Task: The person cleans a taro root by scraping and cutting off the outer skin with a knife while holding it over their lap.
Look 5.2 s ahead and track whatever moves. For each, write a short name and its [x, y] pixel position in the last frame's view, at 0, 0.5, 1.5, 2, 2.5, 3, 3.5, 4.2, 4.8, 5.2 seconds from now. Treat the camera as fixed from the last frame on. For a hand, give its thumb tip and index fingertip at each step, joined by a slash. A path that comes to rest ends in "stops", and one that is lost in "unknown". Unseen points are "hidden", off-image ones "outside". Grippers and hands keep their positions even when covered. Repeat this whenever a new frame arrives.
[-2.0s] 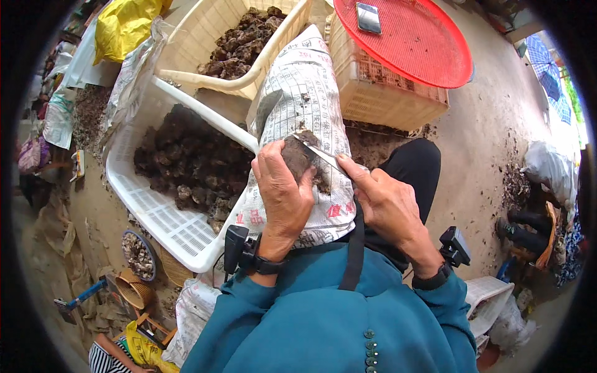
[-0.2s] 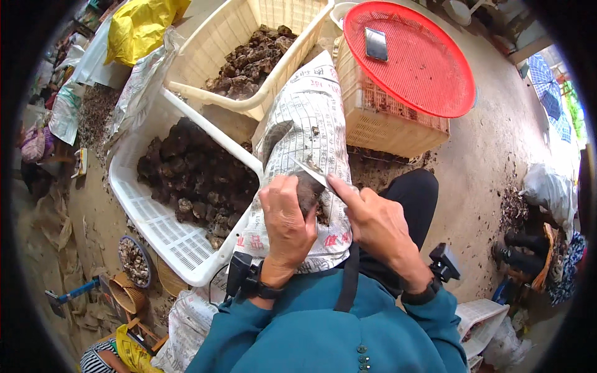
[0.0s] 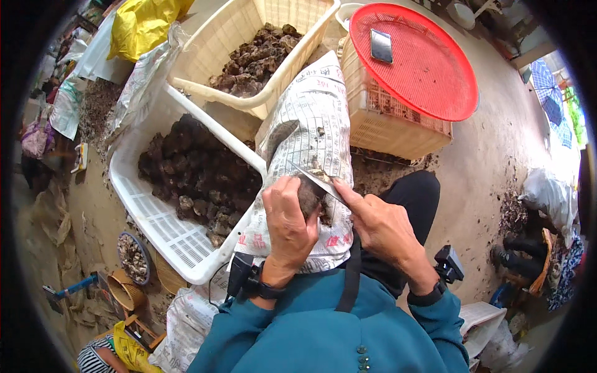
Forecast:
brown taro root: [310, 194] [309, 200] [299, 197] [302, 198] [297, 184] [295, 183] [295, 185] [299, 183] stops
knife with pale handle: [329, 189] [317, 186] [328, 190] [351, 175] [349, 221] [348, 221] [332, 196] [351, 210] [334, 194] [347, 206]
left hand: [313, 206]/[300, 179] [313, 207]/[299, 183] [310, 210]/[286, 184] [313, 211]/[291, 184] [308, 207]/[284, 168] stops
right hand: [354, 218]/[338, 181] [340, 211]/[325, 171] [343, 217]/[332, 179] [358, 196]/[351, 160] [364, 233]/[345, 199] [363, 230]/[340, 198] [350, 196]/[321, 169] [368, 217]/[343, 188] [354, 204]/[329, 172] [366, 222]/[341, 186]

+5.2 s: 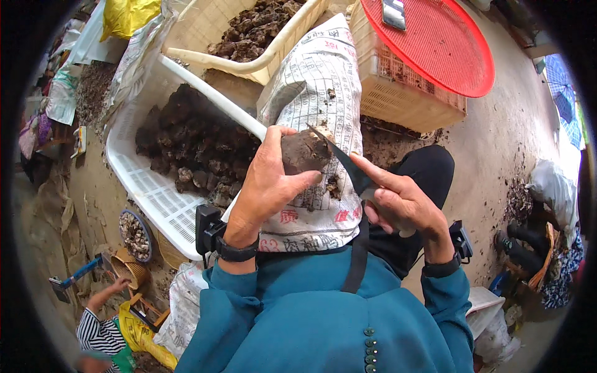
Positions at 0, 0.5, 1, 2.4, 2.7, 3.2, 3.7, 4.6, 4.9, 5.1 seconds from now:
knife with pale handle: [358, 178] [336, 155] [336, 168] [343, 150] [360, 168] [344, 154] [361, 170] [335, 148] stops
right hand: [379, 198]/[352, 156] [353, 171]/[326, 129] [356, 198]/[327, 153] [363, 160]/[330, 125] [384, 185]/[350, 149] [367, 171]/[333, 131] [384, 184]/[349, 147] [354, 163]/[321, 121] [351, 156]/[319, 120] [348, 155]/[318, 120]

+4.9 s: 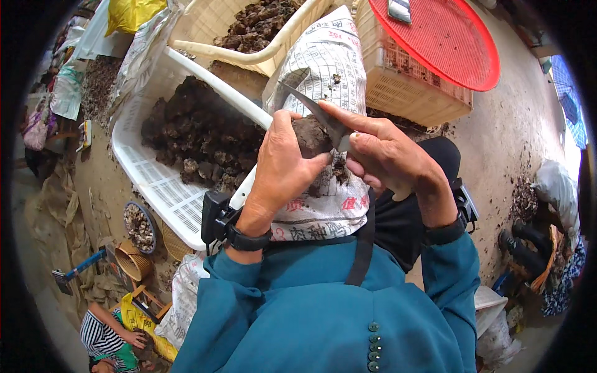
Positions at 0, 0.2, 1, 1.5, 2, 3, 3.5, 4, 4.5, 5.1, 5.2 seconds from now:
knife with pale handle: [337, 133] [337, 133] [362, 129] [346, 170] [342, 174] [341, 164] [372, 134] [361, 182] [347, 159] [344, 156] [339, 148]
right hand: [355, 142]/[324, 107] [353, 141]/[322, 106] [371, 169]/[369, 120] [365, 211]/[356, 170] [363, 213]/[352, 174] [354, 206]/[346, 164] [376, 186]/[375, 141] [376, 196]/[360, 157] [363, 172]/[342, 134] [364, 178]/[340, 133] [358, 171]/[334, 128]

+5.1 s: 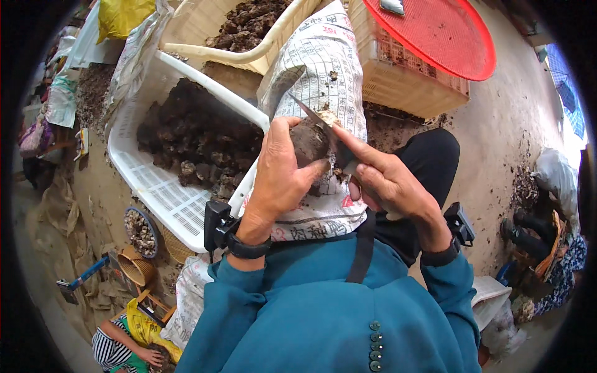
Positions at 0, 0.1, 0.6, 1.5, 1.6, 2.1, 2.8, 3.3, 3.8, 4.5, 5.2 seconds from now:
knife with pale handle: [341, 152] [336, 144] [332, 139] [337, 144] [358, 138] [357, 176] [345, 167] [341, 164] [338, 157] [357, 170] [350, 162]
left hand: [317, 159]/[296, 121] [316, 158]/[295, 120] [322, 163]/[297, 124] [325, 157]/[297, 120] [325, 157]/[299, 120] [317, 159]/[291, 125] [311, 163]/[289, 124] [315, 169]/[289, 124] [322, 167]/[295, 122] [325, 167]/[298, 121] [331, 163]/[299, 120]
right hand: [362, 173]/[336, 128] [356, 166]/[330, 124] [352, 155]/[319, 114] [366, 186]/[349, 146] [377, 177]/[365, 134] [374, 191]/[353, 153] [365, 177]/[336, 144] [371, 204]/[352, 167] [364, 203]/[347, 165] [390, 211]/[369, 176] [373, 207]/[360, 170]

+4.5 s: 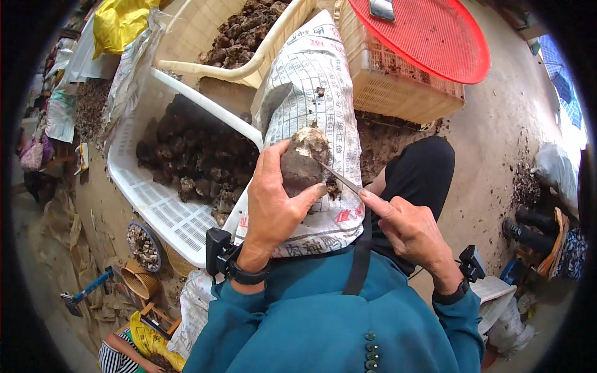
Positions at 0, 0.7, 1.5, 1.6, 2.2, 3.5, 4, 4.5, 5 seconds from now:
brown taro root: [304, 160] [304, 158] [304, 157] [304, 156] [301, 153] [296, 153] [294, 149] [299, 154] [298, 158]
knife with pale handle: [351, 186] [343, 178] [353, 174] [353, 174] [330, 157] [343, 166] [311, 140] [326, 145] [328, 163]
left hand: [318, 186]/[289, 141] [323, 181]/[290, 139] [323, 180]/[293, 139] [322, 180]/[293, 139] [319, 176]/[288, 137] [310, 178]/[293, 140] [309, 171]/[292, 140] [316, 174]/[296, 142] [317, 171]/[292, 134]
right hand: [385, 224]/[362, 192] [368, 222]/[353, 187] [391, 213]/[365, 183] [390, 212]/[364, 181] [363, 201]/[339, 167] [373, 200]/[352, 164] [341, 179]/[320, 138] [352, 187]/[335, 144] [354, 201]/[337, 162]

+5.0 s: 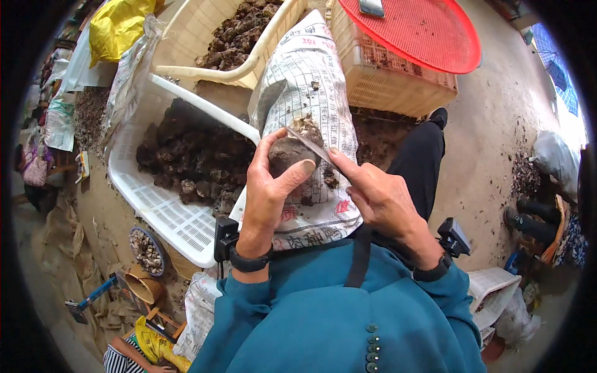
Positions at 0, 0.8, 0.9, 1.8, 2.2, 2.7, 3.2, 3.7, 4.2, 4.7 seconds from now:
knife with pale handle: [325, 156] [331, 159] [334, 162] [320, 139] [334, 176] [333, 178] [341, 157] [359, 148] [345, 190] [341, 191]
left hand: [313, 163]/[289, 130] [314, 163]/[290, 131] [313, 162]/[290, 131] [321, 182]/[303, 152] [315, 182]/[282, 132] [319, 181]/[286, 131] [323, 183]/[290, 134] [319, 177]/[287, 131] [309, 176]/[284, 129] [311, 176]/[284, 128]
right hand: [352, 192]/[333, 153] [353, 187]/[339, 150] [358, 193]/[343, 158] [341, 186]/[329, 139] [361, 208]/[343, 174] [360, 211]/[343, 175] [352, 194]/[346, 151] [364, 190]/[358, 148] [369, 197]/[336, 170] [362, 198]/[332, 169]

